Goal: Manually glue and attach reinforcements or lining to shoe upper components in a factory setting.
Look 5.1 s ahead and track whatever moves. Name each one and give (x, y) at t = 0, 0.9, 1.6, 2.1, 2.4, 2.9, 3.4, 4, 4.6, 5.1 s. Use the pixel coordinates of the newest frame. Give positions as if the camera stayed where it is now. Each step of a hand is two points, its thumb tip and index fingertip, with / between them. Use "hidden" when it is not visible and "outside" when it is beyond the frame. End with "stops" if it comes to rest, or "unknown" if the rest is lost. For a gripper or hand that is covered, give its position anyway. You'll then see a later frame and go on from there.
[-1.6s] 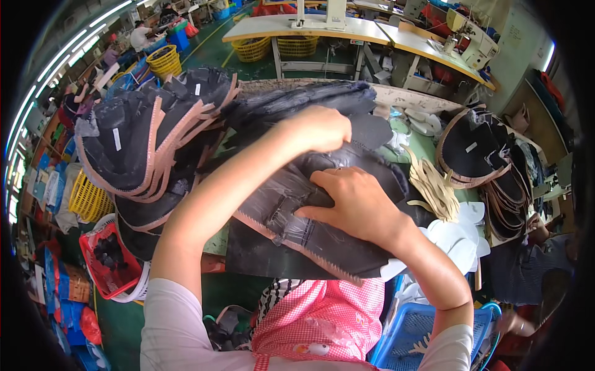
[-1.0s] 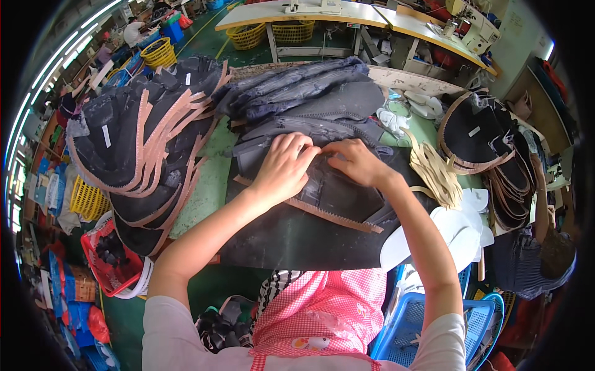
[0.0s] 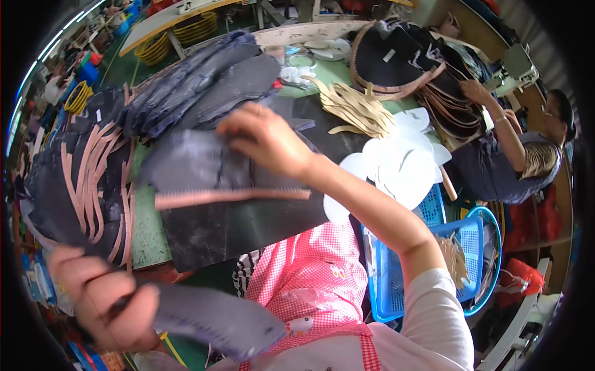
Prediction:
black fur-lined shoe upper with brown trim: (191, 313) (236, 209) (245, 199) (241, 186) (240, 187) (232, 261) (246, 247) (253, 235) (257, 186) (422, 183)
black fur-lined shoe upper with brown trim: (228, 167) (220, 195) (220, 195) (220, 195) (220, 195) (220, 195) (220, 195) (220, 195) (225, 161) (229, 141)
white notched heel reinforcement: hidden (369, 112) (314, 208) (280, 180) (270, 181) (248, 275) (249, 250) (249, 224) hidden hidden
left hand: (160, 314)/(141, 297) (239, 234)/(223, 217) (236, 223)/(232, 208) (226, 215)/(233, 207) (250, 231)/(242, 222) (211, 301)/(203, 288) (228, 272)/(231, 244) (224, 237)/(216, 232) (257, 263)/(238, 232) (245, 147)/(248, 113)
right hand: (237, 145)/(224, 131) (377, 142)/(370, 132) (307, 253)/(299, 228) (274, 219)/(279, 191) (267, 215)/(273, 193) (250, 229)/(253, 206) (252, 228)/(253, 214) (281, 221)/(280, 209) (295, 209)/(292, 191) (427, 139)/(444, 128)

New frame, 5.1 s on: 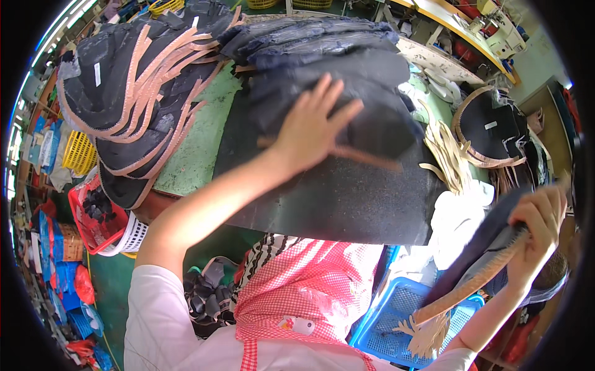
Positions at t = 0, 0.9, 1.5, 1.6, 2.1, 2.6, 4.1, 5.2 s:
black fur-lined shoe upper with brown trim: (488, 255) (366, 210) (357, 210) (353, 228) (326, 221) stops
black fur-lined shoe upper with brown trim: (335, 121) (347, 151) stops
white notched heel reinforcement: hidden (343, 213) (349, 226) (368, 234) (333, 227) stops
bunch of beige strips: (448, 156) (429, 143) (421, 131) (426, 132) (421, 138) (436, 147) (433, 145) (434, 142)
left hand: (337, 133)/(360, 104) (374, 189)/(389, 171) (367, 197)/(373, 193) (362, 211)/(368, 205) (370, 169)/(392, 158) (411, 147)/(420, 128) (418, 171)/(428, 164) (419, 186)/(440, 173)
right hand: (510, 223)/(522, 221) (437, 152)/(442, 148) (428, 137)/(432, 133) (430, 141)/(435, 136) (425, 135)/(425, 134) (497, 171)/(500, 172) (442, 165)/(447, 166) (467, 132)/(468, 130)

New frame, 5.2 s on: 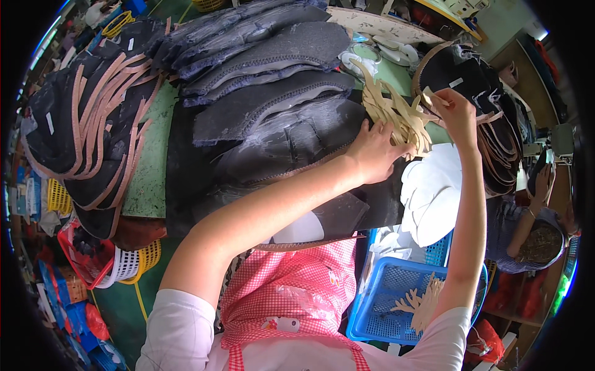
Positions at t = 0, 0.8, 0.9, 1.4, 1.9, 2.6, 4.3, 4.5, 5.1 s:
black fur-lined shoe upper with brown trim: (293, 218) (293, 218) (293, 217) (294, 239) (297, 241) (286, 245) (310, 216) (309, 222) (301, 253)
white notched heel reinforcement: (296, 229) (296, 229) (272, 226) (273, 242) (276, 239) (308, 242) (310, 232) (321, 238) hidden
wavy beige reinforcement strip: (423, 100) (396, 189) (367, 192) (269, 215) (280, 214) (294, 219) (313, 205) (309, 212) hidden
left hand: (389, 163)/(410, 146) (286, 273)/(302, 234) (254, 253)/(260, 218) (252, 257)/(263, 239) (240, 256)/(259, 227) (294, 272)/(314, 237) (283, 261)/(306, 248) (298, 262)/(320, 238) (266, 254)/(278, 240)
right hand: (434, 97)/(436, 95) (400, 168)/(389, 167) (380, 189)/(377, 193) (271, 215)/(272, 210) (288, 219)/(290, 202) (350, 218)/(352, 209) (346, 254)/(335, 242) (345, 233)/(341, 216) (341, 256)/(339, 243)

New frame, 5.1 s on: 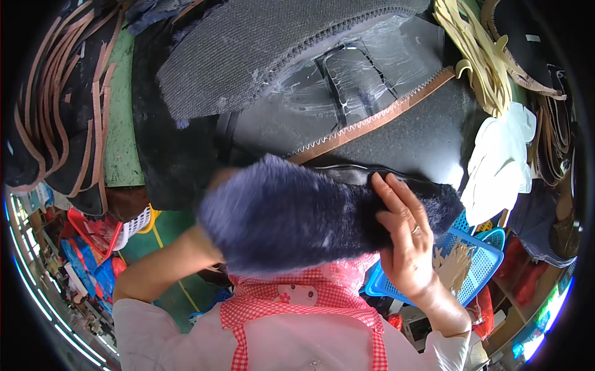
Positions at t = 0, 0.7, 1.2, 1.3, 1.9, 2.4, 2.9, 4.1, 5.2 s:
black fur-lined shoe upper with brown trim: (330, 218) (343, 205) (336, 188) (347, 192) (290, 240) stops
black fur-lined shoe upper with brown trim: (339, 88) (339, 88) (339, 88) (339, 88) (339, 88) (339, 88) (339, 88) (343, 195) (374, 155)
white notched heel reinforcement: hidden hidden hidden hidden hidden (501, 153) (562, 212) (493, 110) (468, 231)
left hand: (281, 226)/(299, 198) (277, 193)/(309, 160) (386, 224)/(418, 174) (380, 233)/(416, 190) (306, 270)/(343, 251) (471, 211)/(493, 199) (479, 181)/(500, 162) (298, 226)/(327, 216) (325, 194)/(337, 189)
right hand: (383, 229)/(385, 215) (352, 232)/(327, 189) (434, 193)/(434, 164) (431, 197)/(424, 179) (412, 226)/(413, 217) (506, 180)/(516, 152) (553, 224)/(561, 214) (494, 148)/(495, 112) (475, 248)/(464, 196)

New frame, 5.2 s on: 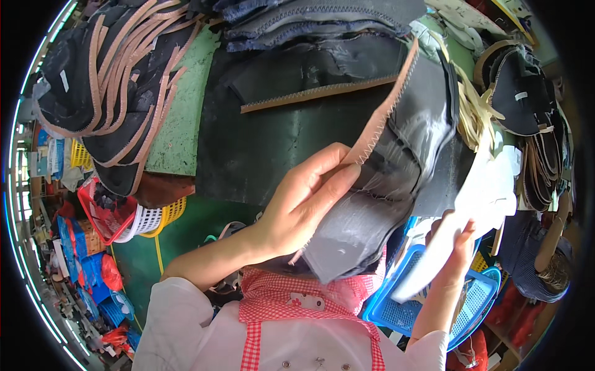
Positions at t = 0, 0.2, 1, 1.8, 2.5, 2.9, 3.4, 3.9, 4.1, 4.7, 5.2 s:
black fur-lined shoe upper with brown trim: (381, 176) (395, 172) (364, 212) (345, 234) (345, 202) (383, 164) (384, 141) (341, 95) (344, 201) (350, 211) (350, 211)
white notched heel reinforcement: hidden hidden hidden hidden hidden hidden hidden (340, 118) (352, 216) stops
white notched heel reinforcement: (451, 227) (414, 193) (382, 226) (356, 243) (382, 187) hidden hidden hidden hidden hidden hidden
left hand: (353, 179)/(359, 181) (367, 180)/(378, 177) (329, 235)/(361, 204) (313, 247)/(352, 223) (363, 182)/(355, 167) (350, 163)/(372, 150) (372, 167)/(392, 146) (319, 176)/(332, 174) (328, 316)/(341, 316) (330, 203)/(355, 189) (451, 120)/(462, 107)
right hand: (457, 236)/(447, 205) (405, 230)/(424, 193) (433, 213)/(452, 203) (405, 235)/(440, 222) (404, 199)/(409, 196) (414, 216)/(428, 203) (410, 191)/(423, 154) (384, 166)/(421, 109) (366, 193)/(354, 155) (489, 90)/(484, 91) (464, 96)/(472, 101)

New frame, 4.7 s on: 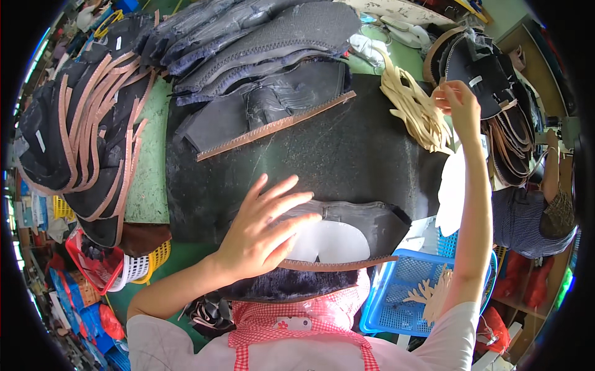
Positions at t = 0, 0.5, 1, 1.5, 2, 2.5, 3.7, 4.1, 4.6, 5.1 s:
black fur-lined shoe upper with brown trim: (316, 234) (316, 234) (316, 234) (316, 234) (316, 234) (316, 234) (307, 238) stops
white notched heel reinforcement: (324, 242) (324, 242) (324, 242) (324, 242) (324, 242) (324, 242) (321, 248) (323, 250) (320, 250) (349, 255)
bunch of beige strips: (416, 107) (418, 116) (414, 118) (422, 118) (404, 118) (404, 119) (398, 110) stops
wavy beige reinforcement strip: hidden hidden hidden hidden hidden (399, 92) (299, 211) (304, 208) (315, 212) (327, 219)
left hand: (294, 232)/(315, 215) (403, 127)/(413, 111) (396, 128)/(397, 110) (402, 92)/(409, 81) (369, 95)/(376, 85) (366, 108)/(373, 98) (273, 254)/(291, 241) (277, 257)/(289, 245) (264, 251)/(288, 226) (320, 268)/(340, 236)
right hand: (441, 85)/(437, 87) (417, 98)/(426, 100) (407, 94)/(423, 96) (421, 85)/(425, 84) (401, 100)/(406, 93) (408, 95)/(408, 94) (303, 211)/(305, 204) (303, 209)/(304, 203) (335, 218)/(342, 205) (376, 220)/(384, 208)

